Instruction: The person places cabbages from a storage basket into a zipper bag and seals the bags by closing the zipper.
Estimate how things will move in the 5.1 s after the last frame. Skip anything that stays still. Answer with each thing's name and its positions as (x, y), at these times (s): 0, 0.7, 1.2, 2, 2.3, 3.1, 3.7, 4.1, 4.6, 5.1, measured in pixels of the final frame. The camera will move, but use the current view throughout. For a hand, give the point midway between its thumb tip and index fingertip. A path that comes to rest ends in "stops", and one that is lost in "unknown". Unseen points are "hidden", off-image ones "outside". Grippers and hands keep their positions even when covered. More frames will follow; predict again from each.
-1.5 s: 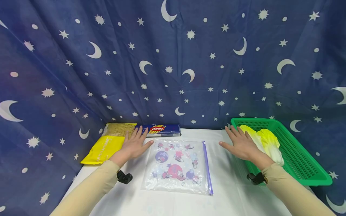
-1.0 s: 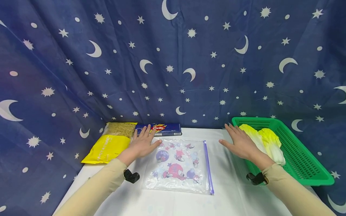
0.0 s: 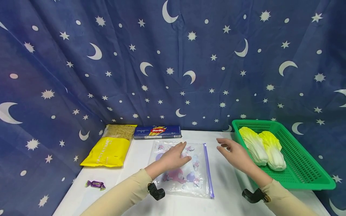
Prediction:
clear zipper bag with purple zip: (180, 169) (180, 169) (180, 169) (178, 167) (178, 167) (174, 167) (174, 165) (175, 164) (176, 162) (175, 160)
left hand: (188, 150) (200, 161) (206, 165) (202, 161) (199, 161) (195, 160) (195, 158) (189, 156) (182, 150) (175, 148)
right hand: (216, 143) (216, 155) (218, 160) (218, 161) (215, 160) (203, 157) (203, 155) (200, 155) (199, 154) (196, 153)

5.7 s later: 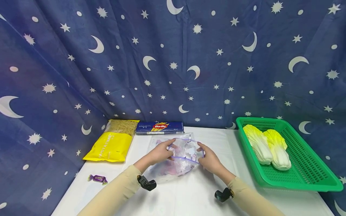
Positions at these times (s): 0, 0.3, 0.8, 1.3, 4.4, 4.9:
yellow-white napa cabbage: (277, 149) (277, 149) (277, 149) (277, 149) (279, 148) (274, 136)
right hand: (199, 151) (198, 151) (196, 151) (217, 137) (278, 150) unknown

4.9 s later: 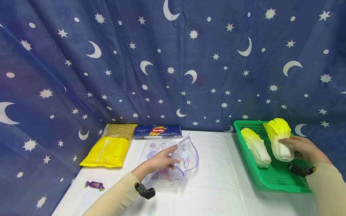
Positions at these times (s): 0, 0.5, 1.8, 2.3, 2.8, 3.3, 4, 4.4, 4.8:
yellow-white napa cabbage: (271, 139) (266, 126) (201, 144) (197, 152) (198, 159) (199, 161) (199, 158) (197, 156) (198, 161)

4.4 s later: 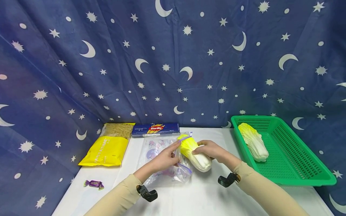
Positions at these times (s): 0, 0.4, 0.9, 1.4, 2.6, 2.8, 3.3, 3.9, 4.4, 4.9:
clear zipper bag with purple zip: (166, 160) (166, 161) (165, 160) (167, 160) (169, 160) (169, 159) (170, 159) stops
yellow-white napa cabbage: (194, 153) (195, 157) (193, 155) (192, 152) (188, 150) (187, 150) (187, 150) (186, 151) (185, 153) (184, 154)
right hand: (194, 149) (194, 153) (194, 152) (195, 150) (190, 148) (191, 147) (187, 150) (188, 148) (188, 151) (195, 150)

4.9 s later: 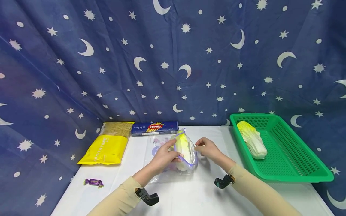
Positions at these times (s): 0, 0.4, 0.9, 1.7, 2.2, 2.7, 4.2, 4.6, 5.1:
clear zipper bag with purple zip: (172, 157) (171, 157) (171, 158) (171, 157) (175, 150) (177, 147) (181, 145) (180, 145) (171, 144)
yellow-white napa cabbage: (183, 152) (182, 152) (178, 150) (176, 149) (177, 143) (178, 139) (178, 152) (174, 153) (165, 154)
left hand: (178, 147) (176, 148) (171, 145) (163, 142) (164, 134) (164, 125) (165, 119) (164, 118) (160, 116)
right hand: (194, 148) (191, 154) (193, 143) (190, 139) (192, 131) (193, 122) (194, 117) (194, 119) (190, 122)

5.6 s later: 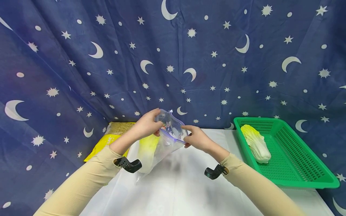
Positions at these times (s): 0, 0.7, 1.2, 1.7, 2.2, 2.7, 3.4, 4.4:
clear zipper bag with purple zip: (161, 145) (164, 152) stops
left hand: (161, 117) (170, 129) (171, 130) (172, 131) (173, 133) (175, 135) stops
right hand: (182, 133) (187, 139) (193, 135) (224, 122) (247, 122) (259, 128) (262, 139) (261, 142)

